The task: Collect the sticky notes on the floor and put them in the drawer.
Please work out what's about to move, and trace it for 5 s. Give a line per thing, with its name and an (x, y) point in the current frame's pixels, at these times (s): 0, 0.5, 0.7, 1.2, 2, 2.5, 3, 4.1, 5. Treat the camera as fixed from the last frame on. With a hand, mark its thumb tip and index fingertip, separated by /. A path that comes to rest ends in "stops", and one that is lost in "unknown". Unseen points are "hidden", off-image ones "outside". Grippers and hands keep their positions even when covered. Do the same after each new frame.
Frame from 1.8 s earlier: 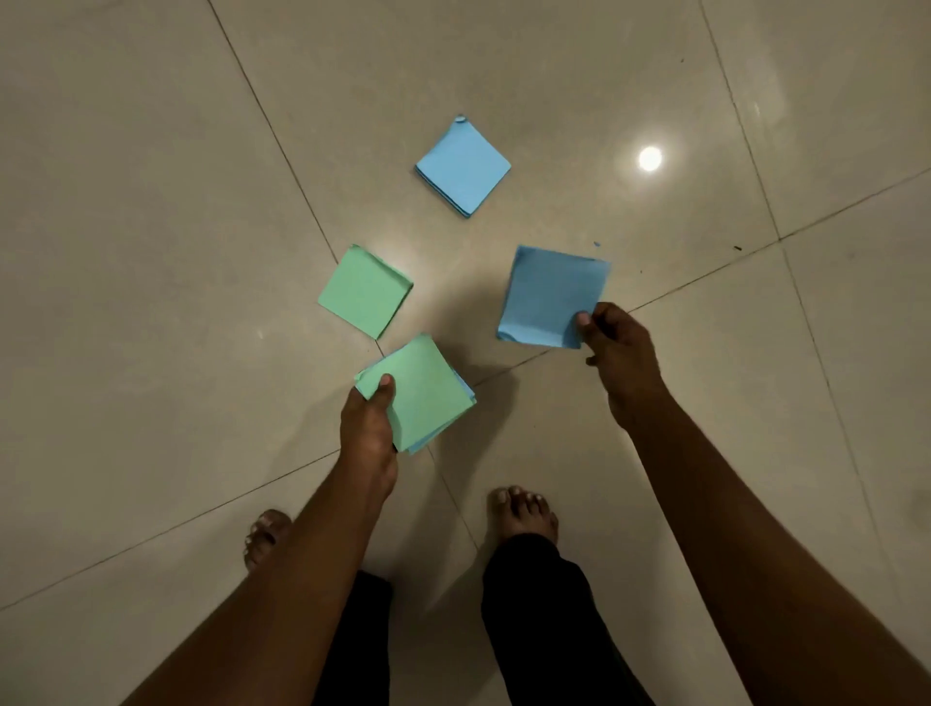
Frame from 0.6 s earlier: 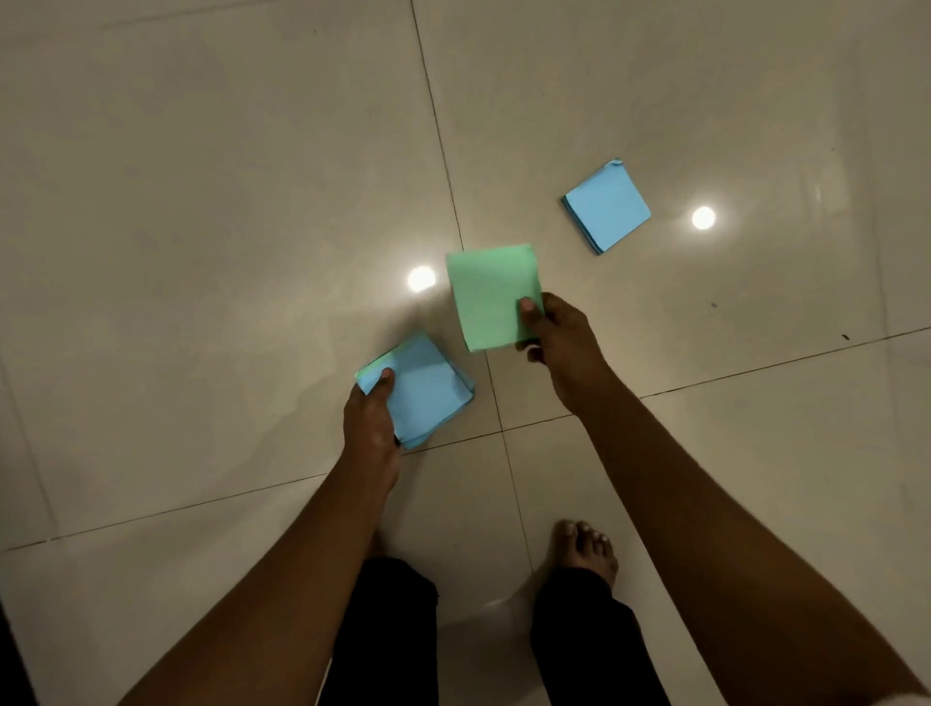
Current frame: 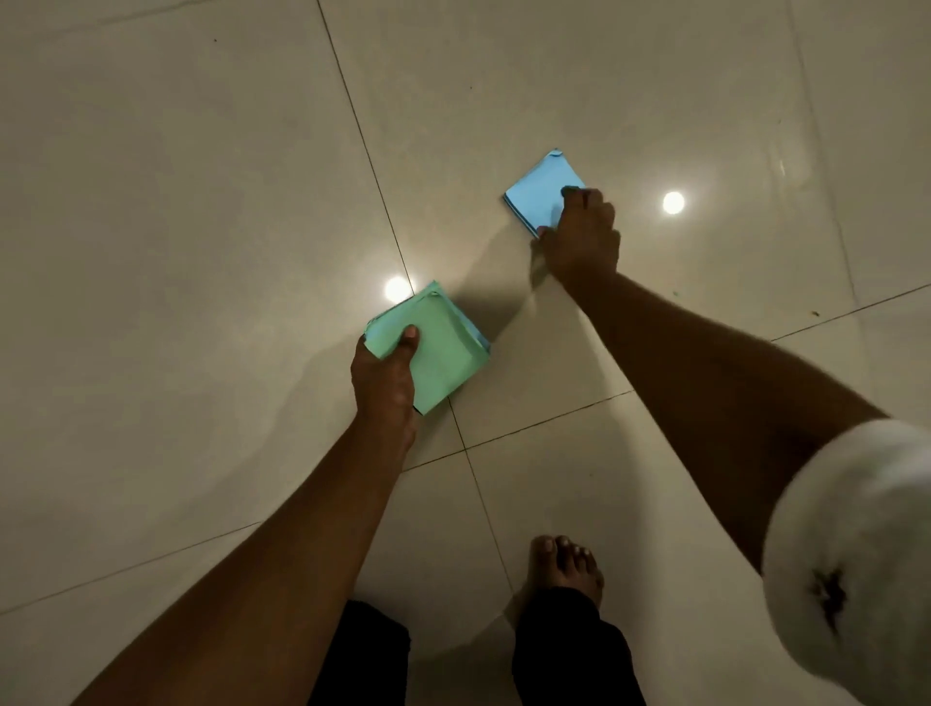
blue sticky note pad: (544, 192) (538, 197) (541, 199) (576, 299) hidden hidden hidden hidden hidden
green sticky note pad: (429, 346) (422, 366) (427, 358) (429, 445) hidden hidden hidden hidden hidden
blue sticky note pad: (477, 336) (469, 356) (473, 346) hidden hidden hidden hidden hidden hidden
left hand: (414, 328)/(398, 317) (411, 345)/(396, 334) (417, 335)/(402, 326) (414, 422)/(392, 401) unknown
right hand: (540, 227)/(566, 194) (524, 221)/(566, 202) (536, 244)/(583, 180) (583, 319)/(600, 307) unknown

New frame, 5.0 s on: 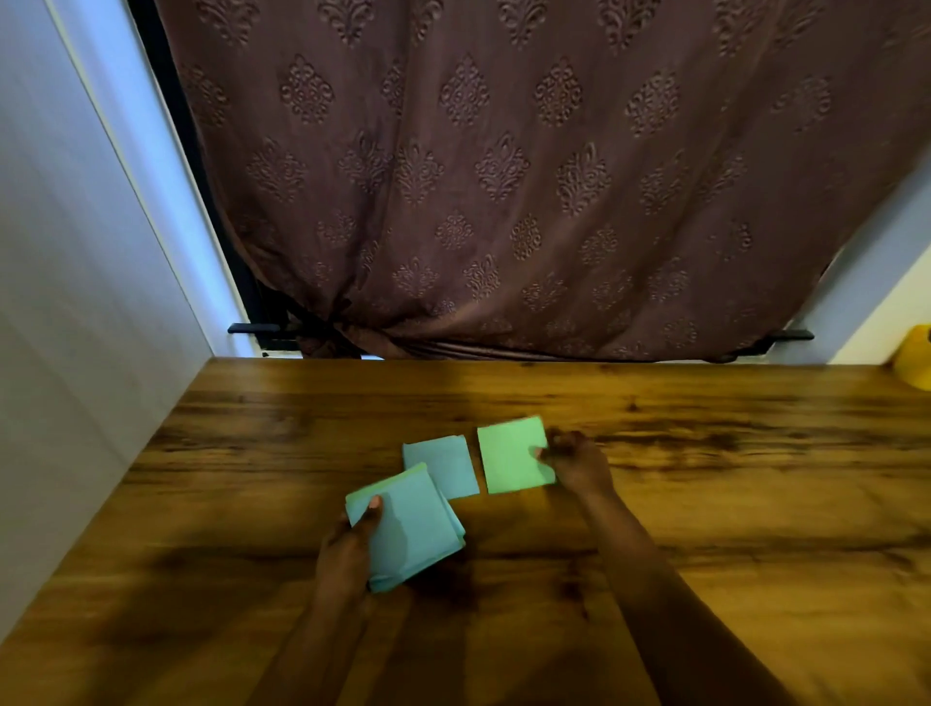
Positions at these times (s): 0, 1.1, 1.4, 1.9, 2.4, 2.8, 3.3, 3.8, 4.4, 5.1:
blue sticky note pad: (409, 527) (617, 435) (612, 452) stops
green sticky note pad: hidden (529, 522) (570, 528) (610, 544) (467, 582) (466, 574) stops
blue sticky note pad: hidden hidden hidden (559, 618) (358, 646) (472, 662) (603, 513) (580, 562) stops
green sticky note pad: hidden hidden hidden hidden (396, 691) outside (463, 646) (532, 670) (701, 564) (706, 562)
blue sticky note pad: hidden hidden hidden hidden hidden hidden (398, 634) (468, 653) (613, 658) (895, 550)
left hand: (382, 495)/(382, 506) (515, 482)/(509, 484) (559, 490)/(555, 495) (564, 543)/(551, 541) (340, 645)/(340, 638) (461, 673)/(460, 633) (451, 673)/(453, 655) (530, 690)/(513, 652) (610, 655)/(575, 637) (683, 691)/(615, 649)
right hand: (534, 446)/(541, 451) (643, 427)/(645, 439) (636, 498)/(640, 497) (655, 532)/(671, 546) (526, 586)/(524, 562) (515, 648)/(538, 651) (642, 527)/(653, 504) outside/(590, 693) (765, 596)/(763, 577) outside

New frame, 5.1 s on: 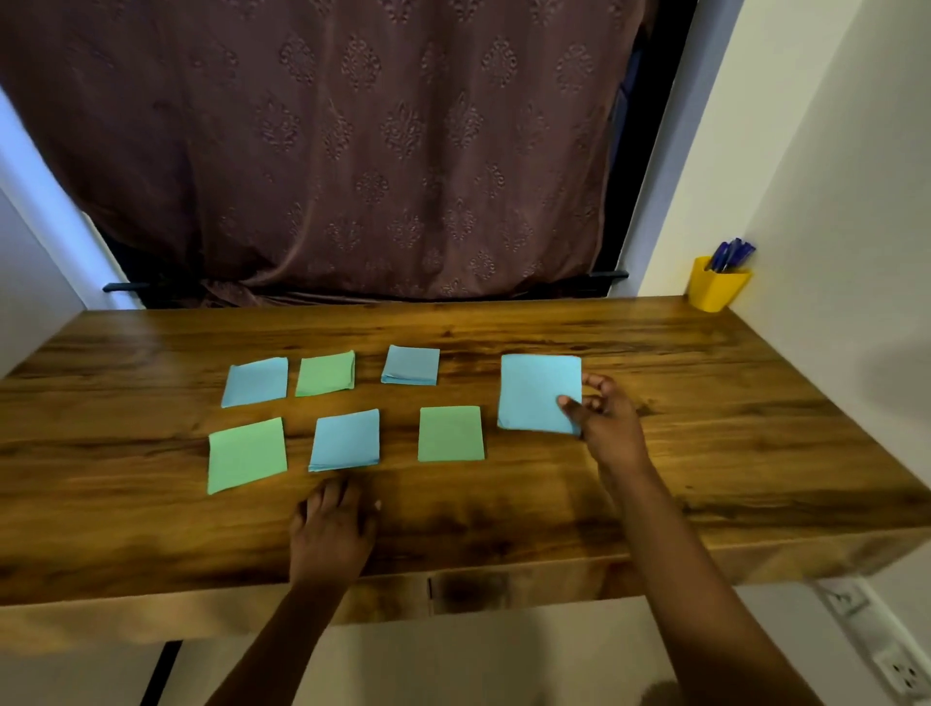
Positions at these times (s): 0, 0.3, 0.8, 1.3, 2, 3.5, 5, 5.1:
blue sticky note pad: (256, 381) (256, 381) (256, 381) (256, 381) (256, 381) (256, 381) (257, 393) (233, 385)
blue sticky note pad: (540, 393) (547, 420) stops
wooden desk drawer: (204, 614) (204, 614) (204, 614) (204, 614) (211, 622) outside (243, 649) (243, 649)
left hand: (373, 501)/(355, 491) (375, 498)/(356, 483) (328, 555)/(322, 526) (50, 698)/(66, 633) outside/(86, 647) outside (157, 425)/(161, 402) (156, 404)/(159, 392)
right hand: (558, 398)/(573, 377) (563, 435)/(587, 417) (467, 502)/(488, 476) outside/(115, 696) (246, 644)/(223, 648) outside (237, 388)/(257, 360) (213, 371)/(221, 361)

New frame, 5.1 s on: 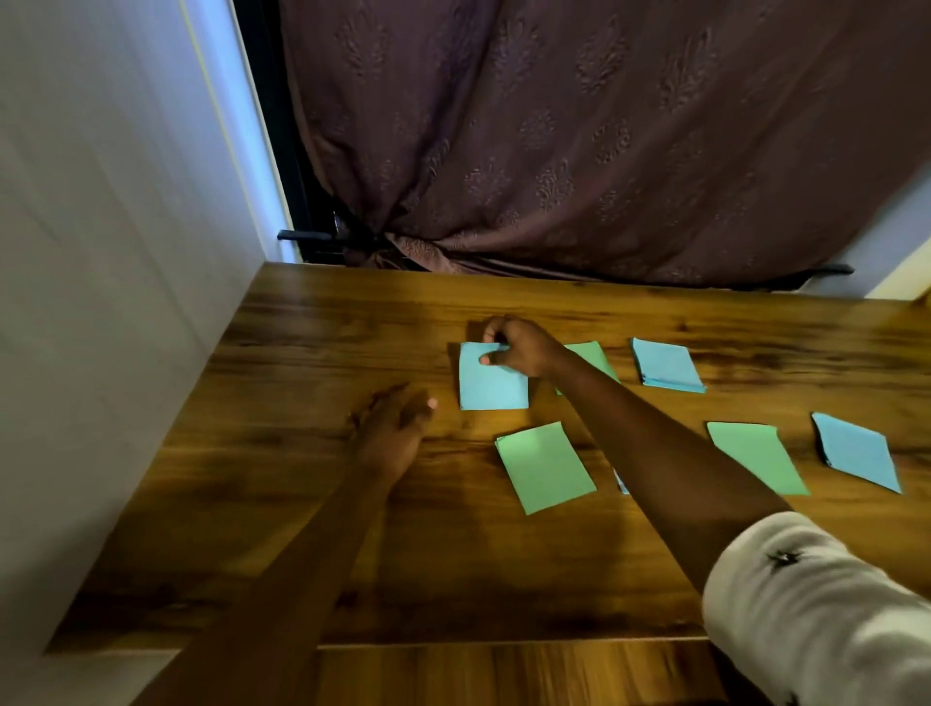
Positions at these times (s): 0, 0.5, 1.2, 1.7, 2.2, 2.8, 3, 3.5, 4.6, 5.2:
blue sticky note pad: (493, 377) (494, 390) (555, 420) (638, 415) (629, 420) (637, 407) (614, 415) (446, 509) (394, 539) outside
green sticky note pad: (589, 361) (589, 361) (595, 362) (676, 439) (658, 459) (661, 448) (630, 464) hidden hidden hidden
blue sticky note pad: (668, 365) (668, 365) (668, 365) (668, 365) (659, 364) (702, 382) (680, 402) hidden hidden hidden
left hand: (437, 399)/(415, 379) (482, 386)/(474, 376) (537, 417)/(520, 413) (622, 407)/(608, 400) (605, 407)/(599, 397) (616, 388)/(598, 374) (595, 401)/(575, 385) (427, 507)/(411, 495) (334, 546)/(347, 524) outside
right hand: (479, 361)/(486, 348) (564, 335)/(559, 336) (620, 351)/(620, 348) (686, 391)/(680, 385) (668, 377)/(673, 335) (709, 349)/(689, 339) (671, 368)/(647, 358) (482, 497)/(479, 471) (441, 547)/(439, 524) outside

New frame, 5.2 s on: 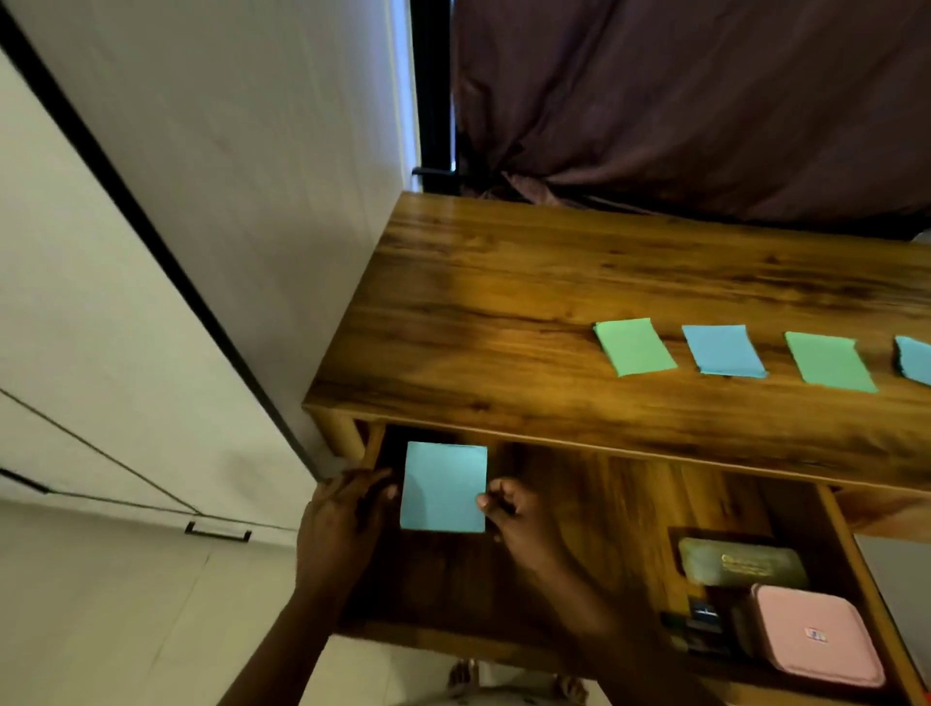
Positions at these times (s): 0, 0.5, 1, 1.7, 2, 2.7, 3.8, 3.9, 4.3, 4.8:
blue sticky note pad: (444, 486) (419, 476) stops
green sticky note pad: (634, 346) (634, 346) (634, 346) (634, 346) (628, 343) (607, 401) (637, 391) (646, 391) (677, 351) (682, 341)
blue sticky note pad: (724, 351) (724, 351) (724, 351) (724, 351) (724, 351) (724, 351) (731, 351) (763, 335) (715, 394) (702, 381)
left hand: (394, 488)/(390, 471) (379, 505)/(355, 457) (380, 514)/(353, 463) (446, 477)/(432, 431) (539, 416)/(533, 385) (595, 388)/(605, 403) (642, 370)/(623, 373) (648, 368)/(637, 373) (707, 371)/(692, 368) (690, 357)/(668, 348)
right hand: (477, 496)/(475, 492) (442, 486)/(448, 478) (432, 507)/(431, 458) (515, 442)/(518, 425) (601, 366)/(624, 344) (637, 433)/(623, 405) (760, 335)/(754, 329) (784, 318)/(786, 312) (723, 347)/(711, 332) (731, 382)/(720, 374)

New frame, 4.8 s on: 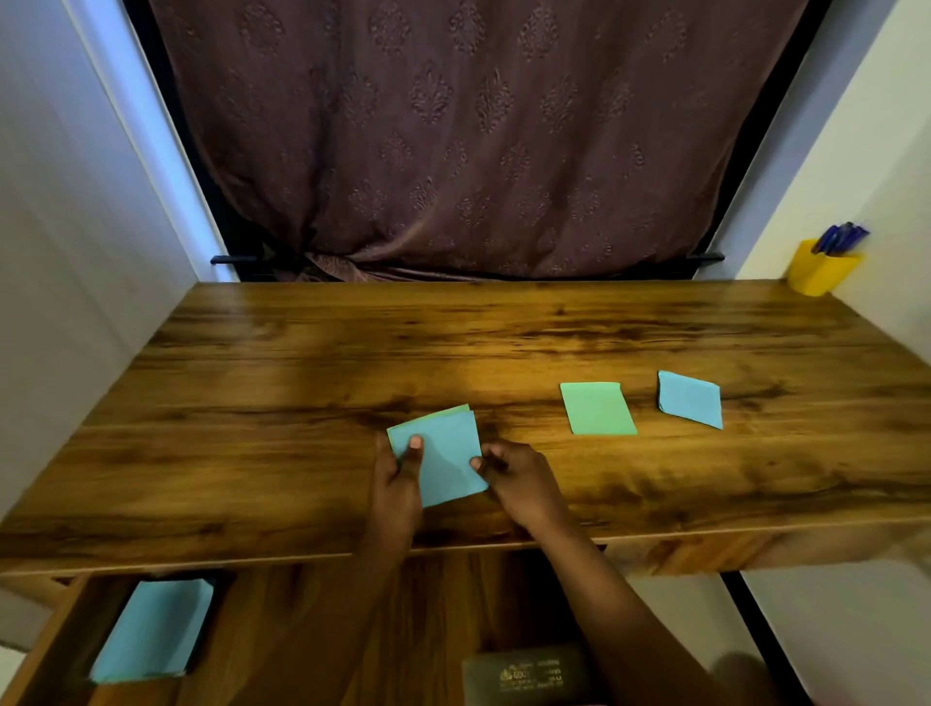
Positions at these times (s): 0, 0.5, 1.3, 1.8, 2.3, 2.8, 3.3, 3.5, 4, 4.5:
green sticky note pad: (432, 415) (450, 425) hidden hidden hidden hidden hidden hidden hidden hidden
blue sticky note pad: (441, 459) (460, 437) (391, 493) (242, 683) (241, 624) (241, 627) stops
green sticky note pad: (598, 408) (598, 408) (598, 408) (598, 408) (598, 408) (598, 408) (598, 408) (598, 408) (599, 419) (593, 454)
left hand: (418, 437)/(409, 428) (416, 446)/(414, 422) (354, 516)/(351, 504) outside outside outside outside/(171, 646) (406, 583)/(401, 528) (535, 479)/(518, 449) (537, 479)/(518, 445)
right hand: (472, 455)/(470, 445) (490, 440)/(489, 424) (428, 517)/(435, 509) outside/(291, 705) (275, 639)/(275, 644) (264, 641)/(281, 639) (378, 620)/(373, 612) (533, 542)/(529, 530) (587, 483)/(599, 434) (608, 469)/(609, 423)

